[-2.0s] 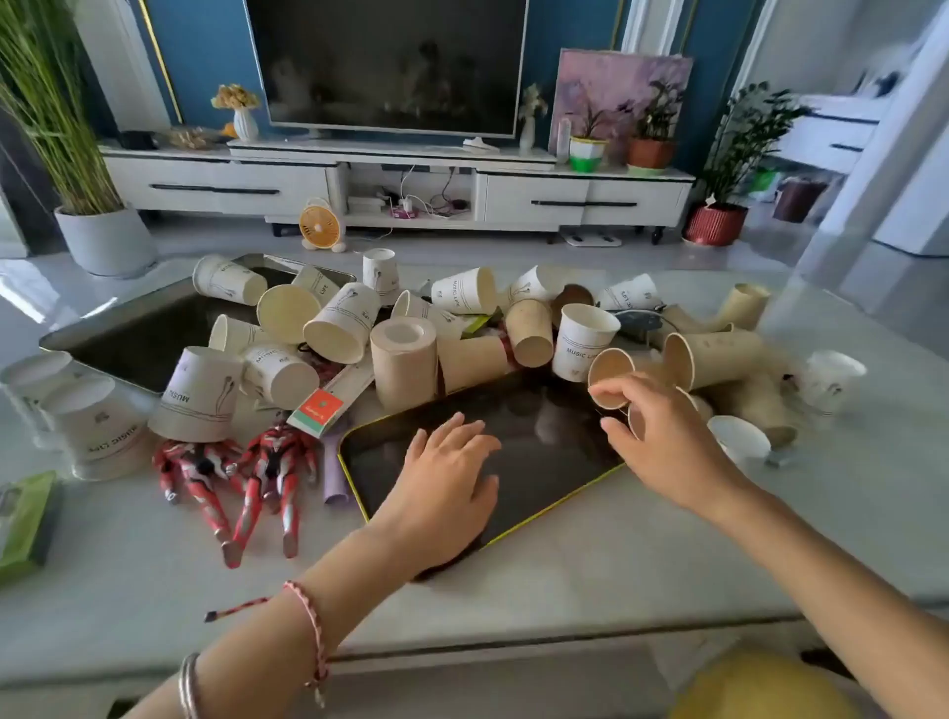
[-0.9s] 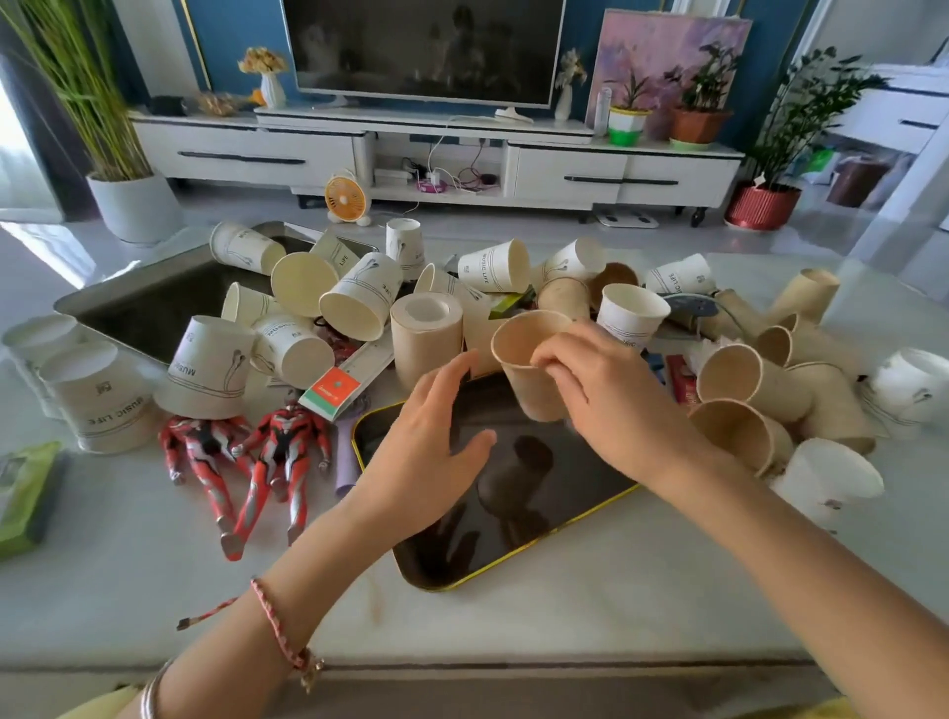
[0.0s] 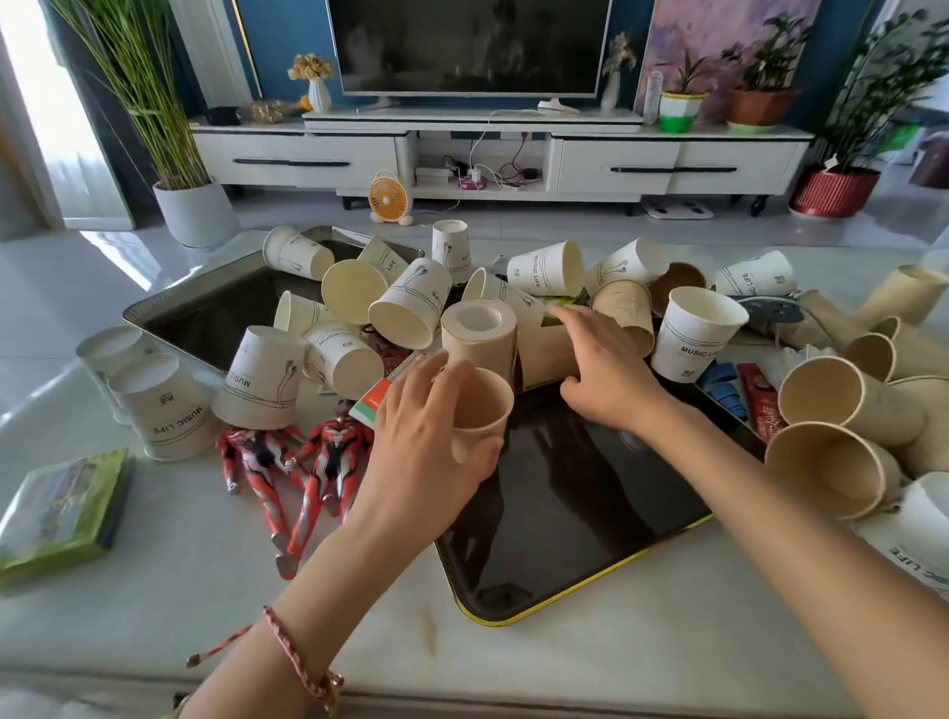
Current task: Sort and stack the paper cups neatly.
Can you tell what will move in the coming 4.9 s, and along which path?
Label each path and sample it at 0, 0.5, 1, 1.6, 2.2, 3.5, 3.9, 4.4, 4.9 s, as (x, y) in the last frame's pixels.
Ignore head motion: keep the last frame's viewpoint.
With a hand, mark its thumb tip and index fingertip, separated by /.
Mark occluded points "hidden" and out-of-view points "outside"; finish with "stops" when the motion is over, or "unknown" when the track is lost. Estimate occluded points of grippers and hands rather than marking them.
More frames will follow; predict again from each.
brown paper cup: (474, 417) (472, 416) (454, 422) (452, 444) (522, 470) stops
brown paper cup: (546, 356) (560, 348) (502, 332) (451, 399) (517, 414) (517, 414) (517, 414) (517, 414) hidden
brown paper cup: (830, 470) (830, 470) (830, 470) (830, 470) (830, 470) (830, 470) (830, 470) (869, 408) (537, 372)
white printed paper cup: (695, 334) (695, 334) (695, 334) (695, 334) (695, 334) (695, 334) (695, 334) (695, 334) (737, 421)
left hand: (500, 433)/(476, 359) (511, 442)/(447, 341) (486, 434)/(429, 341) (469, 454)/(400, 357) (433, 473)/(408, 449) (694, 514)/(640, 511) (816, 477)/(800, 428) (858, 459)/(830, 462) (531, 408)/(526, 412)
right hand: (569, 373)/(552, 304) (586, 367)/(576, 308) (469, 383)/(487, 318) (463, 409)/(481, 341) (576, 424)/(560, 415) (900, 382)/(901, 366) (871, 414)/(891, 385) outside (740, 415)/(726, 354)

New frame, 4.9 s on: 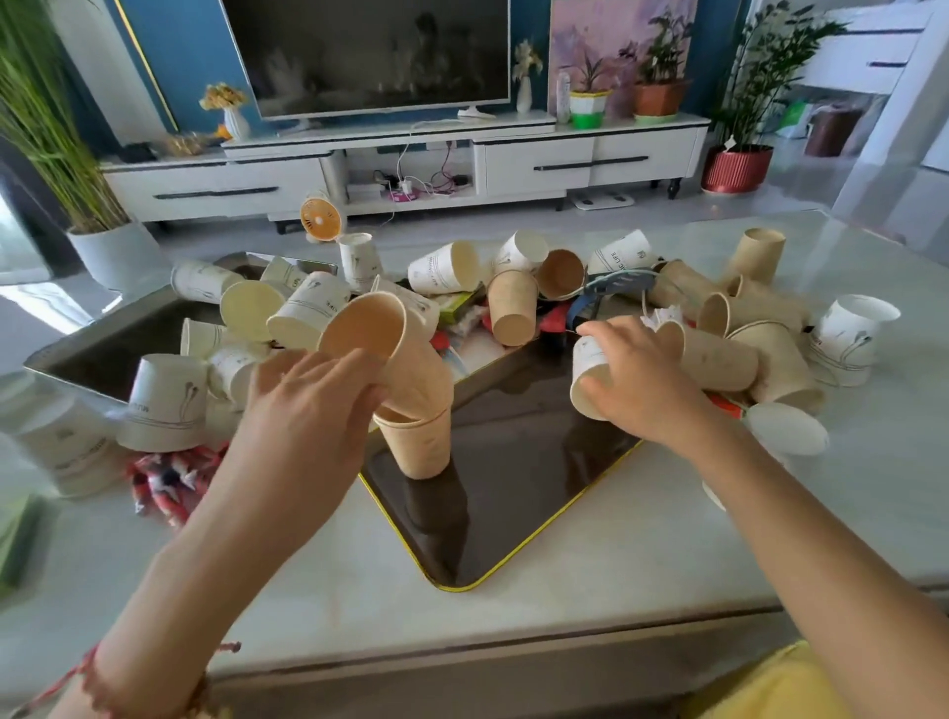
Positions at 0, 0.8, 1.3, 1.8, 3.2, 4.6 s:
brown paper cup: (389, 356) (409, 401) (392, 394) hidden hidden hidden
white printed paper cup: (593, 377) (540, 357) (476, 342) (445, 400) (466, 421) (466, 421)
white printed paper cup: (777, 442) (777, 442) (777, 442) (777, 442) (441, 349) hidden
brown paper cup: (709, 357) (709, 357) (709, 357) (709, 357) (669, 360) (369, 340)
left hand: (373, 385)/(370, 390) (448, 437)/(404, 444) (403, 439)/(382, 435) (434, 409)/(428, 394) (450, 392)/(459, 377) (278, 329)/(313, 312)
right hand: (593, 371)/(579, 321) (562, 313)/(549, 307) (505, 311)/(481, 276) (473, 345)/(472, 328) (660, 299)/(638, 288) (372, 336)/(375, 339)

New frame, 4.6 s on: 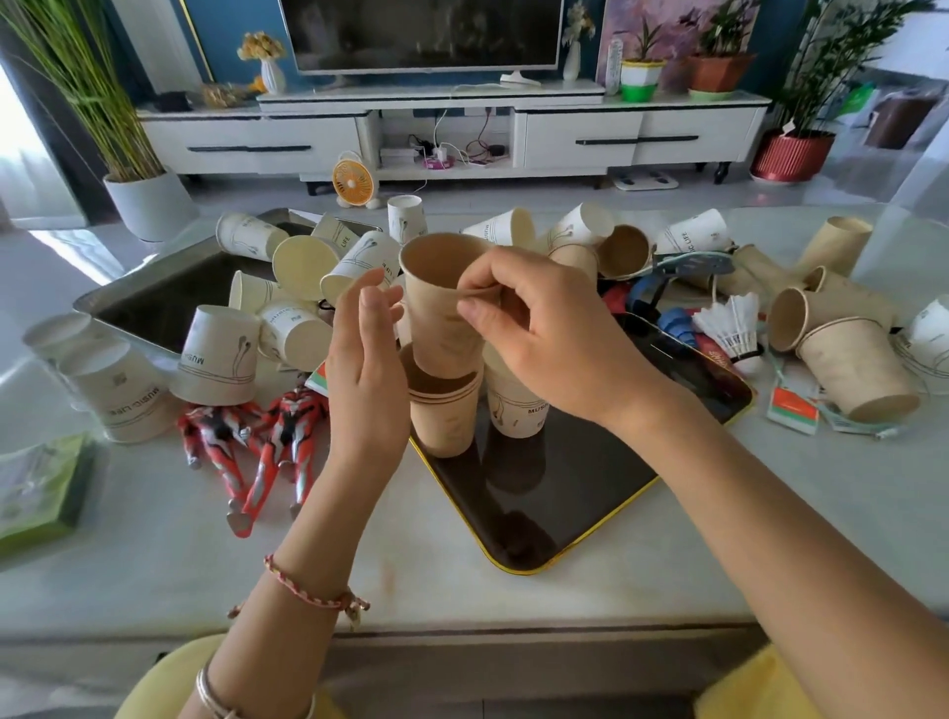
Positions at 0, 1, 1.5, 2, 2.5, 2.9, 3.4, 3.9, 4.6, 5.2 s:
brown paper cup: (859, 368) (840, 348) (866, 342) (625, 287) (440, 300) (450, 346) (460, 361) (460, 361) (460, 361) hidden
brown paper cup: (813, 316) (813, 316) (813, 316) (813, 316) (813, 316) (813, 316) (814, 330) (813, 346) (565, 240) (445, 346)
left hand: (364, 283)/(388, 270) (494, 350)/(494, 322) (519, 373)/(522, 345) (502, 342)/(476, 273) (416, 320)/(416, 320) (465, 350)/(457, 371) (561, 382)/(558, 376) (553, 387)/(557, 381) (408, 325)/(420, 299) (399, 318)/(398, 286)
right hand: (461, 298)/(460, 302) (804, 341)/(843, 310) (845, 372)/(909, 345) (597, 335)/(643, 236) (542, 306)/(580, 223) (634, 296)/(649, 247) (807, 332)/(804, 294) (838, 383)/(833, 364) (608, 267)/(605, 250) (484, 332)/(472, 291)

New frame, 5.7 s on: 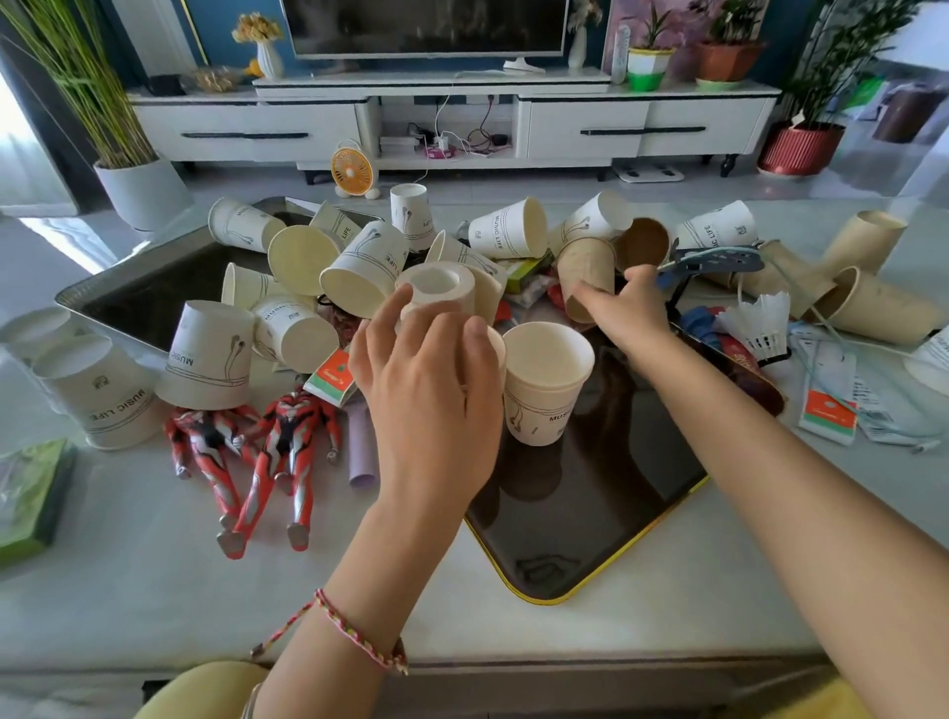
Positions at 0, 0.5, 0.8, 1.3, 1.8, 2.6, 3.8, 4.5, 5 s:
brown paper cup: (587, 276) (589, 282) (522, 235) (398, 288) (451, 331) (454, 359) stops
white printed paper cup: (467, 259) (467, 259) (467, 259) (467, 259) (467, 259) (450, 252) (542, 345) (540, 345) hidden
white printed paper cup: (365, 268) (365, 268) (365, 268) (365, 268) (365, 268) (365, 268) (365, 268) (368, 263) (554, 283)
left hand: (462, 318)/(479, 330) (438, 292)/(464, 309) (427, 280)/(394, 247) (410, 309)/(410, 320) (484, 331)/(445, 384) (500, 339)/(487, 369) (454, 315)/(470, 336) (362, 270)/(374, 260) (542, 315)/(561, 320)
right hand: (572, 274)/(623, 269) (598, 272)/(630, 282) (549, 285)/(568, 211) (556, 255)/(553, 226) (574, 285)/(565, 268) (471, 252)/(417, 221) (541, 387)/(558, 373) (556, 360)/(552, 335) (620, 315)/(606, 332)

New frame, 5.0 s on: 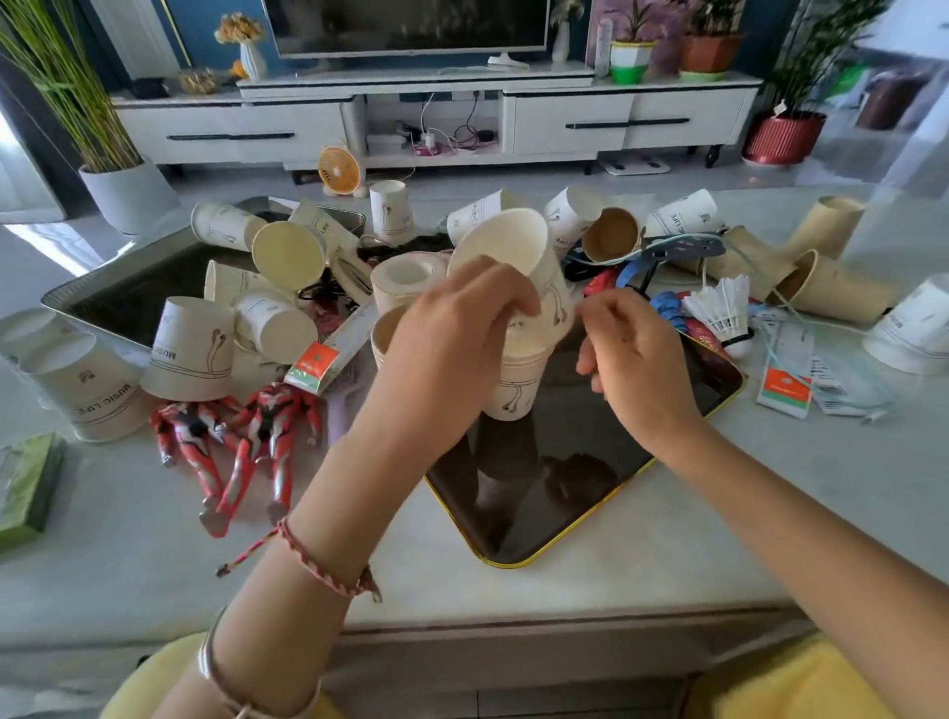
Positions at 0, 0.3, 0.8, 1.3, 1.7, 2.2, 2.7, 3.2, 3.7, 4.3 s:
white printed paper cup: (515, 270) (500, 291) (529, 336) (511, 343) (511, 343) (511, 343) (511, 343) (511, 343) hidden hidden
white printed paper cup: (274, 326) (274, 326) (274, 326) (274, 326) (286, 328) (266, 305) (266, 312) (252, 223) (544, 256) (506, 329)
left hand: (502, 299)/(521, 304) (491, 317)/(519, 263) (577, 353)/(537, 376) (283, 379)/(286, 340) (290, 313)/(259, 300) (284, 318)/(249, 346) (265, 289)/(205, 318) (282, 247)/(253, 270) (545, 308)/(502, 245) (457, 291)/(464, 277)
right hand: (583, 299)/(571, 316) (597, 300)/(583, 310) (565, 306)/(557, 314) (553, 305)/(550, 308) (558, 314)/(555, 314) (547, 321)/(547, 317) (540, 315)/(538, 316) (558, 306)/(553, 308) (581, 228)/(581, 251) (557, 262)/(558, 280)

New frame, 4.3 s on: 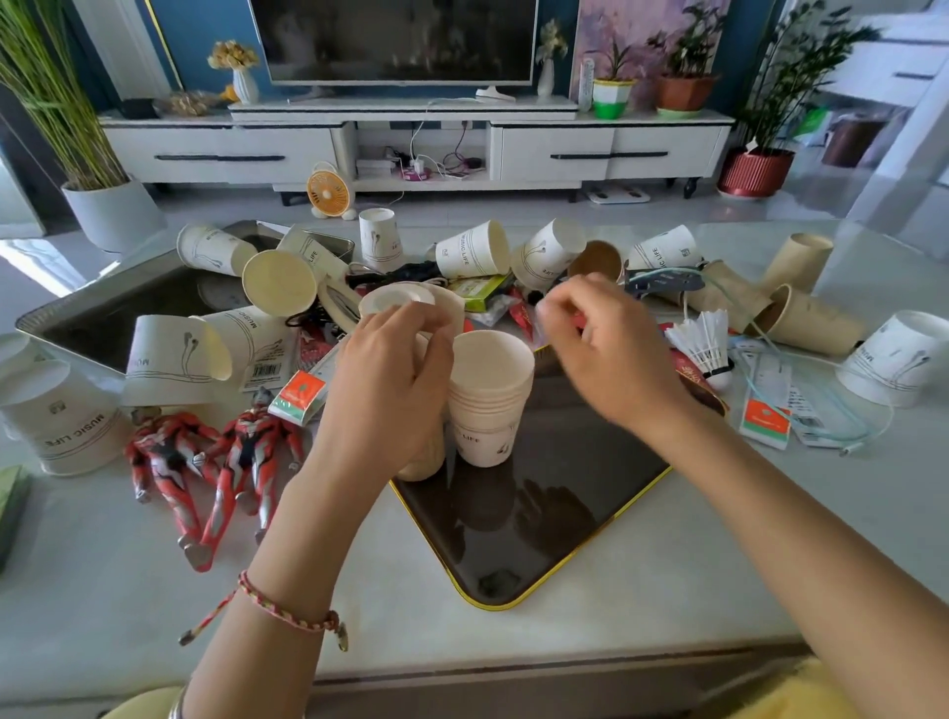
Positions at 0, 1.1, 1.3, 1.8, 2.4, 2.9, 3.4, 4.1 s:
white printed paper cup: (553, 248) (557, 277) (545, 273) (549, 237) (500, 375) (500, 370) (500, 370) hidden
white printed paper cup: (473, 251) (473, 251) (473, 251) (473, 251) (473, 251) (467, 246) (514, 231) (505, 373)
left hand: (443, 324)/(449, 309) (456, 335)/(458, 320) (455, 339)/(459, 325) (410, 320)/(429, 307) (435, 324)/(444, 311) (442, 327)/(449, 339) (438, 327)/(449, 332) (428, 325)/(434, 342)
right hand: (541, 296)/(541, 312) (530, 276)/(552, 232) (538, 300)/(558, 238) (511, 258)/(586, 184) (468, 367)/(463, 355) (473, 277)/(468, 270) (551, 208)/(554, 154) (484, 427)/(468, 393)

